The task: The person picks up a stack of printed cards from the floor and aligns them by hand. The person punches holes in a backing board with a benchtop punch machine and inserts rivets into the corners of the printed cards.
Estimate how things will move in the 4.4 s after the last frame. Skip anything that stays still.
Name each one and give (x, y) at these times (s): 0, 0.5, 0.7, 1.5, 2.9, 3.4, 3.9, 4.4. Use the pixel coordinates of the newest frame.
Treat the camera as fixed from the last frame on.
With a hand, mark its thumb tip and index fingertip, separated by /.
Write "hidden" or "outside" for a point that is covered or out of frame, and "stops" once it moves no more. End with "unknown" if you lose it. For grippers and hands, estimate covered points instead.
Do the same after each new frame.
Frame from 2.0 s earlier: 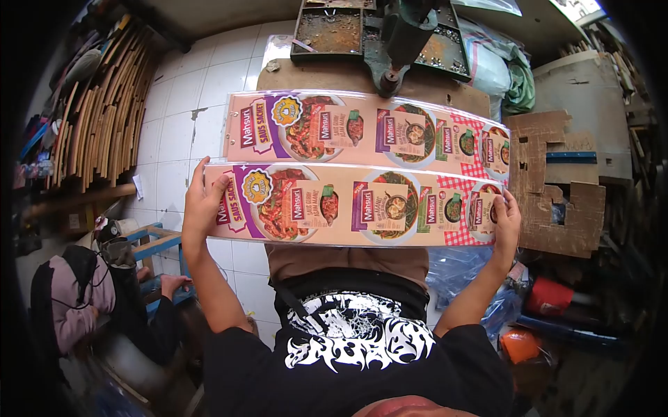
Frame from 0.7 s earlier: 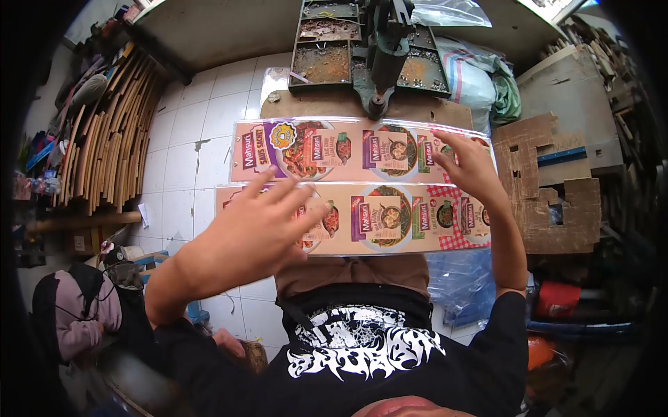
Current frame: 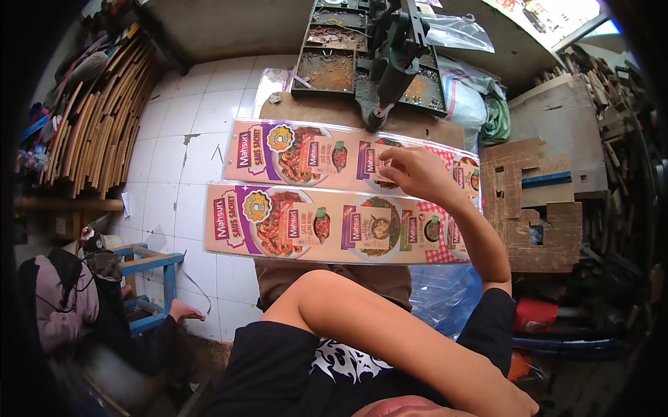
small metal rivet: hidden hidden hidden hidden (401, 107) (381, 112) stops
left hand: outside (485, 393)/(512, 376) (414, 269)/(426, 254) (353, 235)/(359, 222) stops
right hand: (385, 171)/(386, 161) (416, 191)/(413, 178) (433, 188)/(430, 178) (419, 94)/(417, 92) (401, 105)/(401, 113) (385, 107)/(387, 116) (390, 110)/(390, 115) (383, 113)/(395, 91)

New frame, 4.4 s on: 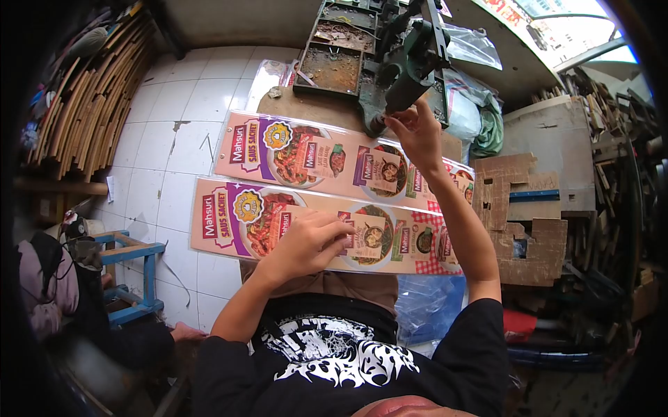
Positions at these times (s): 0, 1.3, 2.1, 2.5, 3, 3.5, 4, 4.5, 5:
long pink printed card with grey back: (334, 227) (334, 227) (337, 233) (333, 233) (332, 234) (347, 235) (358, 224) (370, 227) (408, 224)
left hand: (346, 244)/(350, 233) (347, 248)/(352, 237) (198, 215)/(189, 204) (185, 214)/(188, 210) (182, 215)/(182, 204) (182, 207)/(179, 190) (168, 194)/(195, 165) (265, 183)/(269, 146) (374, 167)/(375, 144)
right hand: (388, 119)/(401, 98) (426, 112)/(428, 111) (469, 232)/(477, 225) (470, 242)/(470, 240) (469, 244)/(468, 240) (487, 248)/(488, 240) (528, 281)/(535, 251) (498, 280)/(498, 264) (457, 269)/(460, 260)

